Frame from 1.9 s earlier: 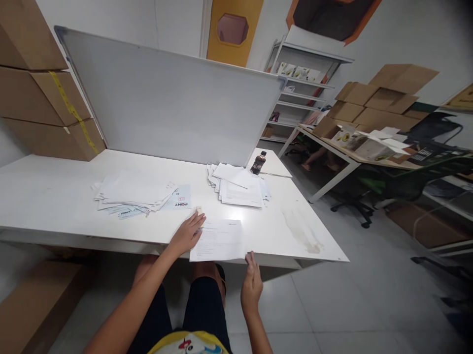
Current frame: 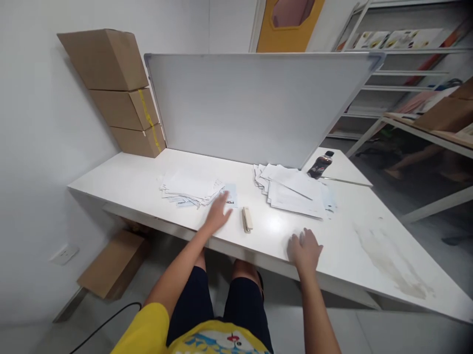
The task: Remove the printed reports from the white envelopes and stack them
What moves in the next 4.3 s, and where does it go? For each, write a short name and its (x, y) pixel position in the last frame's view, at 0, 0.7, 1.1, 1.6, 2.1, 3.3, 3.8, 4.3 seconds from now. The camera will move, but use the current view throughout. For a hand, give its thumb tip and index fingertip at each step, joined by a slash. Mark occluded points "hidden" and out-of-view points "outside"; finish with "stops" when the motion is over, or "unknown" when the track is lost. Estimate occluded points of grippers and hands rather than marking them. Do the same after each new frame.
white paper with faint smudges: hidden (205, 190) (217, 194) (219, 197) (220, 198) (287, 236) (283, 299) hidden
printed white sheet: hidden hidden hidden hidden hidden (224, 227) (233, 221) (233, 221)
left hand: (230, 209)/(227, 192) (211, 202)/(216, 194) (205, 204)/(207, 193) (205, 202)/(202, 188) (202, 201)/(204, 189) (214, 249)/(225, 232) (224, 266)/(231, 251) (243, 277)/(254, 269)
right hand: (295, 234)/(303, 227) (288, 234)/(293, 227) (288, 234)/(293, 227) (288, 234)/(293, 228) (289, 234)/(293, 228) (317, 259)/(310, 252) (287, 262)/(277, 240) unknown

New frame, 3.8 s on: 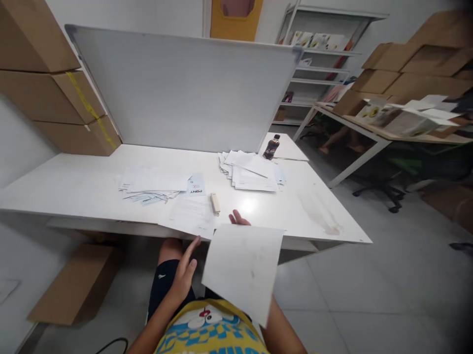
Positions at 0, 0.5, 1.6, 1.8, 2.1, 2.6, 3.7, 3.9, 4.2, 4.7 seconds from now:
white paper with faint smudges: (244, 267) hidden (183, 254) (183, 248) (183, 252) (184, 252) (194, 224) (205, 242) (224, 234) (240, 224)
left hand: (194, 256)/(200, 240) (212, 260)/(223, 251) (157, 244)/(158, 243) (158, 241)/(159, 240) (157, 239)/(156, 238) (162, 237)/(155, 236) (173, 224)/(171, 217) (186, 238)/(184, 232) (207, 242)/(205, 235) (226, 236)/(224, 231)

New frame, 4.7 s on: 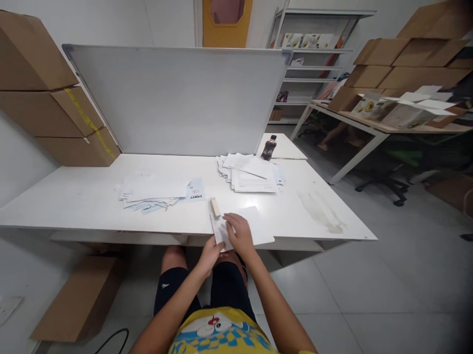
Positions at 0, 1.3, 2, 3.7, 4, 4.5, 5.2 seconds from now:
white paper with faint smudges: (242, 228) (227, 241) (205, 249) (261, 179) stops
white report with oval stamp: hidden hidden hidden (175, 195) (178, 199) (178, 202) (178, 224)
left hand: (228, 241)/(226, 237) (208, 253)/(208, 250) (191, 251)/(193, 240) (188, 202)/(182, 192) (186, 202)/(177, 194) (180, 206)/(172, 203) (168, 229)/(162, 219)
right hand: (229, 223)/(222, 218) (215, 228)/(213, 213) (242, 244)/(235, 229) (271, 203)/(270, 202) (271, 203)/(268, 202) stops

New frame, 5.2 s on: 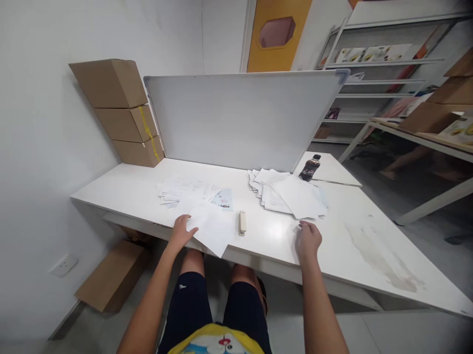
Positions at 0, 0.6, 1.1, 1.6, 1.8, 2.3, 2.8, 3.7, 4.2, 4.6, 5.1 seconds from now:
white report with oval stamp: (205, 225) (197, 207) (197, 214) (203, 224) (203, 228) (205, 244) (233, 221) (257, 239) (263, 262) (255, 256) (264, 249)
left hand: (195, 227)/(191, 218) (175, 211)/(173, 205) (174, 218)/(178, 210) (183, 226)/(178, 221) (180, 229)/(176, 228) (182, 245)/(186, 245) (204, 231)/(205, 229) (216, 237)/(212, 230) (233, 247)/(236, 237) (237, 236)/(237, 237) (240, 249)/(231, 235)

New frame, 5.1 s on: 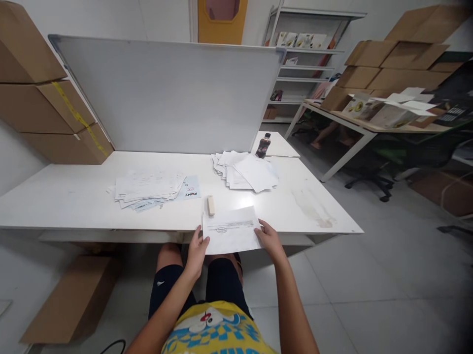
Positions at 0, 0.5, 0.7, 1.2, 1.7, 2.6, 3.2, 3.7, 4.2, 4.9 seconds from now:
white report with oval stamp: (231, 231) (236, 232) (236, 232) (236, 230) (210, 237) (251, 170) (254, 175) stops
white report with sparse text: hidden hidden hidden hidden hidden (159, 183) (172, 196) (188, 226) (188, 234) (193, 239)
left hand: (211, 236)/(201, 225) (216, 236)/(205, 225) (215, 236)/(205, 226) (215, 237)/(206, 225) (193, 240)/(190, 230) (172, 190)/(164, 184) (173, 213)/(179, 201) (189, 251)/(203, 235) (190, 262)/(203, 253) (149, 231)/(151, 239)
right hand: (255, 228)/(254, 220) (219, 219)/(214, 209) (216, 219)/(206, 213) (215, 223)/(205, 216) (219, 244)/(205, 228) (246, 184)/(248, 177) (242, 207)/(238, 210) (211, 240)/(204, 236) (208, 247)/(204, 242) (219, 250)/(216, 246)

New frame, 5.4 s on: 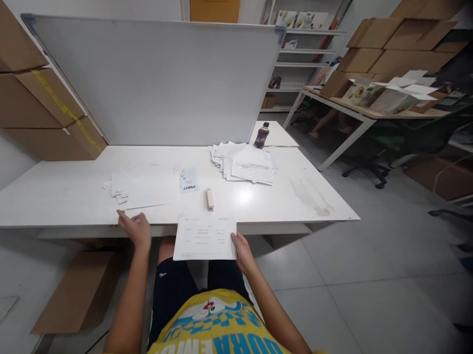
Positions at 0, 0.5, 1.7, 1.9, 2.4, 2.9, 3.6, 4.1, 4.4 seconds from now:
white report with sparse text: (205, 237) (216, 233) (237, 223) (237, 223) (222, 233) (269, 163) (246, 165) stops
blank white sheet: (149, 189) (148, 190) (148, 190) (148, 190) (148, 190) (148, 191) (151, 200) (167, 226) (180, 231)
left hand: (149, 216)/(141, 211) (194, 242)/(197, 247) (214, 234)/(210, 239) (213, 234)/(211, 238) (202, 248)/(201, 250) (165, 197)/(163, 192) (166, 201)/(158, 194) (166, 207)/(168, 202) (159, 194)/(158, 192)
right hand: (232, 233)/(228, 229) (237, 226)/(234, 223) (211, 211)/(206, 208) (210, 220)/(205, 206) (217, 253)/(208, 233) (269, 185)/(264, 177) (238, 199)/(234, 191) (199, 232)/(183, 220) (208, 237)/(198, 226)

